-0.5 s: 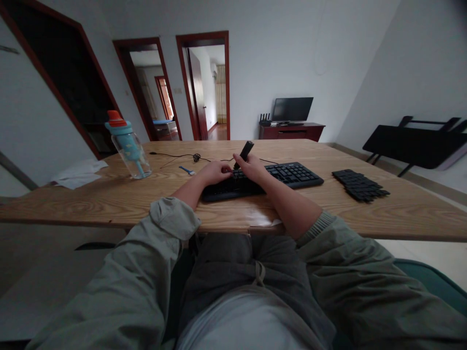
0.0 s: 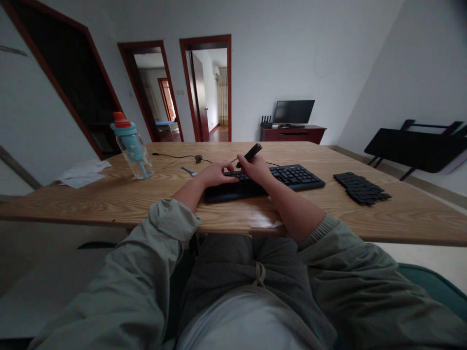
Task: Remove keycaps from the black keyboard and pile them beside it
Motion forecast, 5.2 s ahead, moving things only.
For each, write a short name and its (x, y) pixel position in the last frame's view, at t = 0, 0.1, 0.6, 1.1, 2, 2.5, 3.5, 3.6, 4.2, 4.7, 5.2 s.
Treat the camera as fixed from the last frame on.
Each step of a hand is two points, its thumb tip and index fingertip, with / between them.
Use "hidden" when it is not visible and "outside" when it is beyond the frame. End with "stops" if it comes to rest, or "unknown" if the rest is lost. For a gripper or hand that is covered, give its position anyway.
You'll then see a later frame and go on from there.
black keycap puller tool: (250, 156) (248, 155) (249, 156) (250, 155) (249, 156) (249, 155) (247, 157) (247, 157) (243, 155) (243, 155) (237, 155)
left hand: (237, 180)/(233, 175) (236, 181)/(235, 178) (234, 180)/(236, 179) (235, 180)/(236, 181) (236, 180)/(236, 180) (235, 180)/(235, 181) (236, 180)/(236, 182) (235, 180)/(235, 182) (229, 175)/(225, 178) (225, 170)/(226, 171) (225, 170)/(225, 172)
right hand: (237, 156)/(242, 169) (237, 157)/(242, 170) (239, 159)/(243, 171) (240, 158)/(244, 169) (239, 158)/(243, 170) (239, 159)/(243, 169) (238, 162)/(242, 170) (238, 162)/(241, 169) (231, 154)/(236, 164) (233, 158)/(236, 163) (230, 158)/(230, 166)

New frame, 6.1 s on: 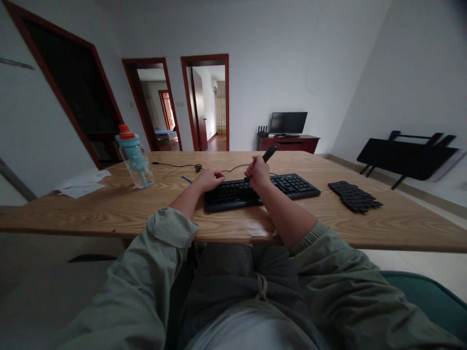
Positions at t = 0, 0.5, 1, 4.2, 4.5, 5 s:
black keycap puller tool: (266, 157) (331, 147) hidden hidden (406, 203) (388, 203)
black keycap: (247, 180) (303, 175) hidden hidden (377, 204) (374, 205)
right hand: (253, 157)/(257, 163) (310, 150)/(320, 158) unknown

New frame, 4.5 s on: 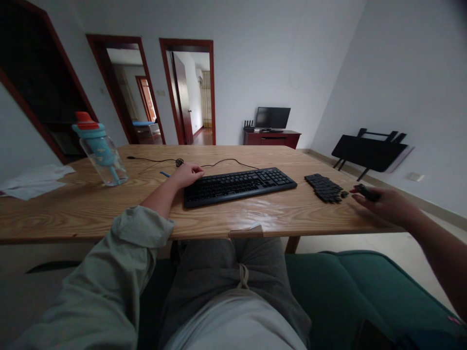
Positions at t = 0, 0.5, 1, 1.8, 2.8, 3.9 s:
black keycap puller tool: (366, 193) (352, 193) (354, 192) hidden (234, 157) (230, 168)
left hand: (205, 174)/(203, 176) (205, 175)/(203, 176) (204, 174)/(203, 176) (205, 175)/(203, 177) (217, 180)/(217, 179) (218, 184)/(223, 182)
right hand: (351, 202)/(352, 194) (343, 200)/(342, 193) (345, 199)/(343, 193) unknown

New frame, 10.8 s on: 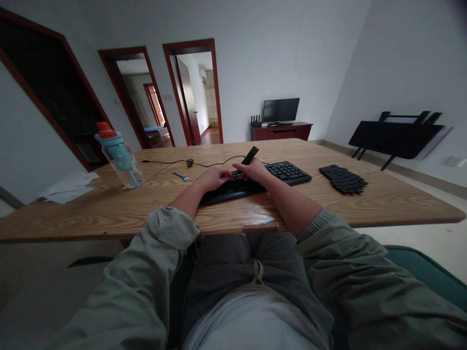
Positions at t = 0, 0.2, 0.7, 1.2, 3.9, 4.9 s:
black keycap puller tool: (248, 157) (247, 158) (244, 158) (248, 158) hidden (412, 162)
left hand: (230, 178)/(233, 179) (230, 179)/(233, 180) (230, 181)/(234, 182) (229, 180)/(232, 180) (212, 168)/(213, 172) (212, 169)/(211, 173)

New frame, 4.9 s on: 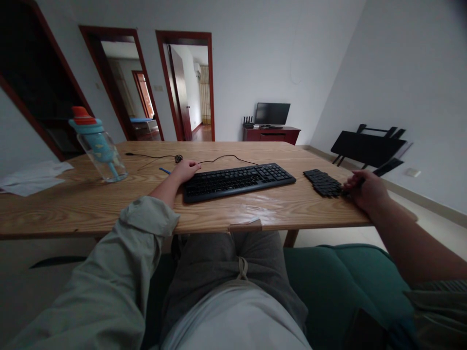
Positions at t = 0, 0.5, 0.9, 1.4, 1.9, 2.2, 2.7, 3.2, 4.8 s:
black keycap puller tool: (381, 171) (412, 172) (386, 183) (362, 192) (359, 191) (357, 190) (358, 187) (355, 184) (348, 180)
right hand: (350, 175)/(361, 180) (373, 172)/(378, 176) unknown

